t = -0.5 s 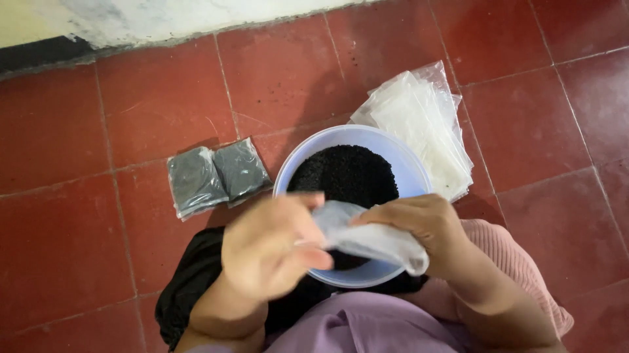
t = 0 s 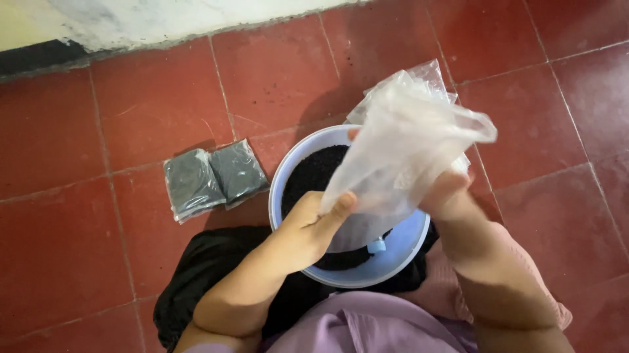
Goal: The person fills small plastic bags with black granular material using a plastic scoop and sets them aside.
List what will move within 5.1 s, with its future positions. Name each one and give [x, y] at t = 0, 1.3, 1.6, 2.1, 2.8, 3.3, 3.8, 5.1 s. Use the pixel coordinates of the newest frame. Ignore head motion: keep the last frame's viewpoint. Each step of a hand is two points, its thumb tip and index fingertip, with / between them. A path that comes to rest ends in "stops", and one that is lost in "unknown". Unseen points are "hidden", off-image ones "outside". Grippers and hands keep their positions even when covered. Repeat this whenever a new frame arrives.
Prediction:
small plastic bag filled with black granules: [391, 172] [382, 206] [384, 201] [381, 208] [284, 167] [144, 153] [220, 155] [231, 161]
left hand: [344, 198]/[335, 242] [364, 225]/[381, 187] [374, 210]/[390, 201] [369, 225]/[383, 207] [272, 172]/[256, 144] [131, 158]/[121, 141] [210, 163]/[212, 155] [211, 146]/[214, 154]
right hand: [372, 169]/[382, 160] [385, 234]/[379, 201] [401, 190]/[399, 202] [417, 162]/[408, 182] [300, 156]/[307, 134] [172, 144]/[162, 131] [238, 145]/[238, 130] [195, 116]/[188, 104]

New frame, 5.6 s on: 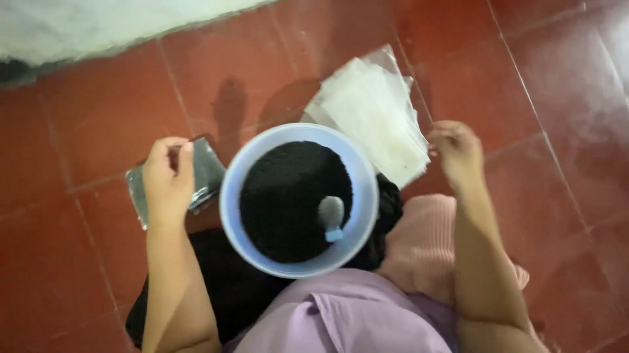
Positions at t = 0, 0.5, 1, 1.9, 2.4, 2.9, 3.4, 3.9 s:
empty clear plastic bag: hidden [374, 112] [383, 119] [284, 173] [283, 193] [263, 195] [258, 185] [267, 225]
left hand: [187, 144]/[185, 142] [365, 85]/[365, 83] [364, 98]/[351, 104] [294, 260]/[282, 235] [264, 251]/[271, 242] [258, 241]/[255, 233] [278, 241]/[272, 227] [266, 247]/[271, 234]
right hand: [437, 134]/[436, 127] [396, 151]/[404, 134] [423, 131]/[456, 112] [297, 255]/[298, 252] [304, 236]/[302, 236] [312, 225]/[309, 226] [299, 235]/[305, 232] [302, 226]/[302, 233]

